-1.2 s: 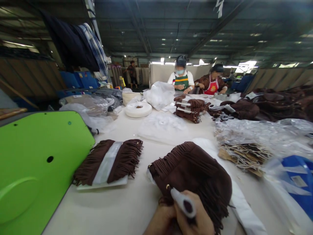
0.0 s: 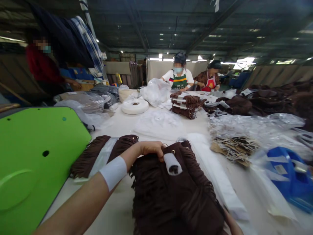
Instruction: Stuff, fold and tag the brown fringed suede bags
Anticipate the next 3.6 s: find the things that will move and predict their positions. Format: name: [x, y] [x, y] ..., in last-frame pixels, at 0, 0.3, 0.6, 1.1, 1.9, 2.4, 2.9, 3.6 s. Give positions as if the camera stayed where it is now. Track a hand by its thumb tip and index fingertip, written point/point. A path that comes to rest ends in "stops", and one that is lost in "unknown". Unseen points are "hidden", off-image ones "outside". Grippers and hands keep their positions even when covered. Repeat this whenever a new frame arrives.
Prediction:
brown fringed suede bag: [176, 193] [182, 187] [174, 186] [172, 184] [173, 192] [175, 193] [174, 194] [179, 186]
left hand: [161, 161]/[166, 158] [171, 156]/[172, 156] [198, 180]/[189, 181] [124, 170]/[123, 175] [148, 195]/[149, 192] [147, 199]/[153, 188] [149, 206]/[170, 167] [154, 190]/[175, 192]

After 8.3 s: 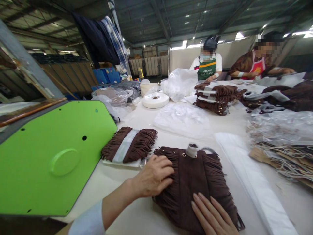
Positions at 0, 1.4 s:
left hand: [167, 176]/[165, 172] [154, 185]/[147, 186]

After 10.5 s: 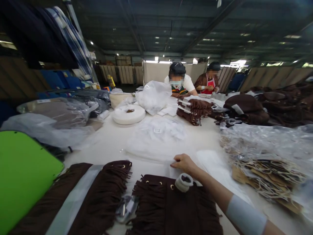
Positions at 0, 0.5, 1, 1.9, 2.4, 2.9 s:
brown fringed suede bag: [174, 209] [174, 209] [180, 231] outside outside outside
translucent paper strip: [174, 170] [188, 162] outside outside outside outside
right hand: [170, 161]/[172, 161] [179, 142]/[182, 145] outside outside outside outside

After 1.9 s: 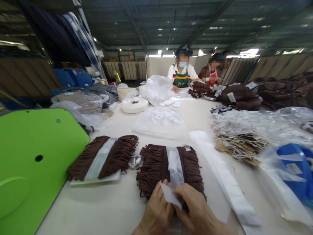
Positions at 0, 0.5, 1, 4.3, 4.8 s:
brown fringed suede bag: [170, 173] [170, 177] [172, 180] hidden [177, 182]
translucent paper strip: [175, 176] [173, 184] [174, 192] hidden [175, 187]
left hand: [171, 204]/[176, 192] [165, 199]/[173, 187] [166, 203]/[175, 190] unknown
right hand: [178, 202]/[174, 199] [176, 218]/[173, 226] [196, 234]/[185, 225] unknown

